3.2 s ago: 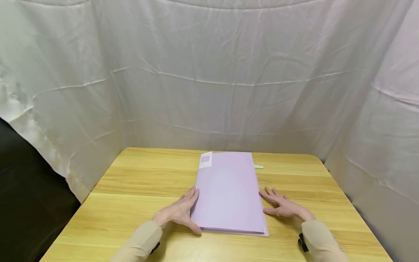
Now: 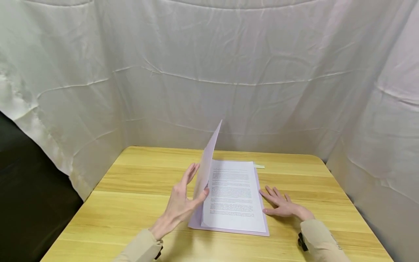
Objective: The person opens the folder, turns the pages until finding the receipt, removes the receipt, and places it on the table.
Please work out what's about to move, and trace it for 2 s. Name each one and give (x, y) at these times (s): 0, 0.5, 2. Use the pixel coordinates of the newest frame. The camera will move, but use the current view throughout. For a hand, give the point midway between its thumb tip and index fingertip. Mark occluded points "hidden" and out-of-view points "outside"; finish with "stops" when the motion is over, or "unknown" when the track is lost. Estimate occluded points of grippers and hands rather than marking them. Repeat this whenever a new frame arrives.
lilac folder: (206, 178) (197, 185) (189, 189)
left hand: (202, 176) (189, 172) (147, 172)

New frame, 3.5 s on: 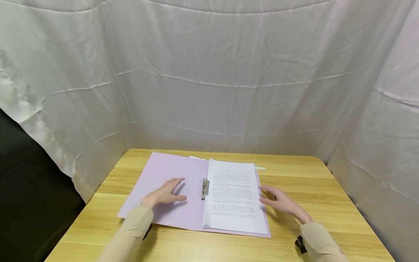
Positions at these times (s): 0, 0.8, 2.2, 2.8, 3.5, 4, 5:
lilac folder: (195, 194) (202, 194) (212, 200) stops
white page full of text: (232, 195) (240, 197) (249, 203) stops
left hand: (186, 187) (207, 190) (218, 196) stops
right hand: (260, 193) (255, 193) (264, 195) (264, 189) (264, 176) (263, 175) (266, 170)

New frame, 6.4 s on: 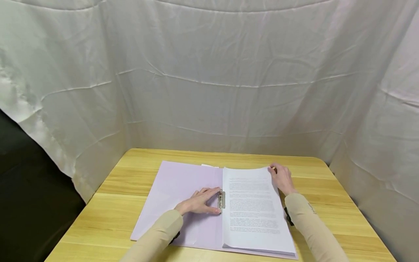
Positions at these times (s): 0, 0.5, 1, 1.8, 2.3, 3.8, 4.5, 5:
white page full of text: (253, 206) (253, 206) (253, 206) (254, 205) (252, 203) (235, 202) (231, 199) (221, 197)
right hand: (270, 168) (268, 171) (268, 172) (268, 172) (270, 168) (247, 172) (244, 174) (245, 176)

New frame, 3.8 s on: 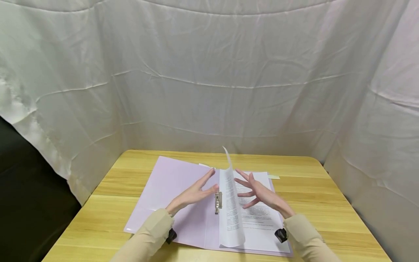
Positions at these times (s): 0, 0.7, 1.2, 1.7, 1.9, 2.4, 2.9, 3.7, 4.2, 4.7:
white page full of text: (231, 202) (227, 198) (217, 197) (208, 198) (204, 199) (199, 203) stops
left hand: (218, 177) (219, 176) (214, 180) (204, 182) (196, 185) (185, 190) (184, 194) (184, 193) (188, 192) (190, 193)
right hand: (243, 171) (240, 174) (240, 175) (243, 179) (246, 180) (252, 181) (254, 182) (258, 180) (262, 176) (265, 175)

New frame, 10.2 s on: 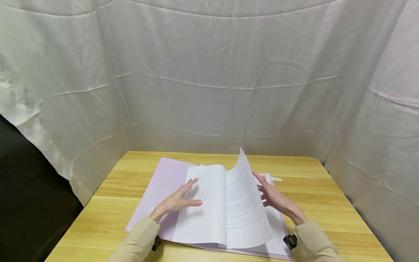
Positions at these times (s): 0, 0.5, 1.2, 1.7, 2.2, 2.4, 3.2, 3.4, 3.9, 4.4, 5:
white printed page with heading: (246, 203) (241, 203) (236, 204) (228, 200) (225, 199) (223, 199) (211, 199) (208, 200) (201, 203) stops
left hand: (201, 190) (208, 188) (217, 186) (218, 185) (216, 183) (214, 183) (202, 185) (197, 186) (187, 190) stops
right hand: (257, 173) (249, 175) (241, 177) (238, 179) (235, 181) (234, 181) (242, 181) unknown

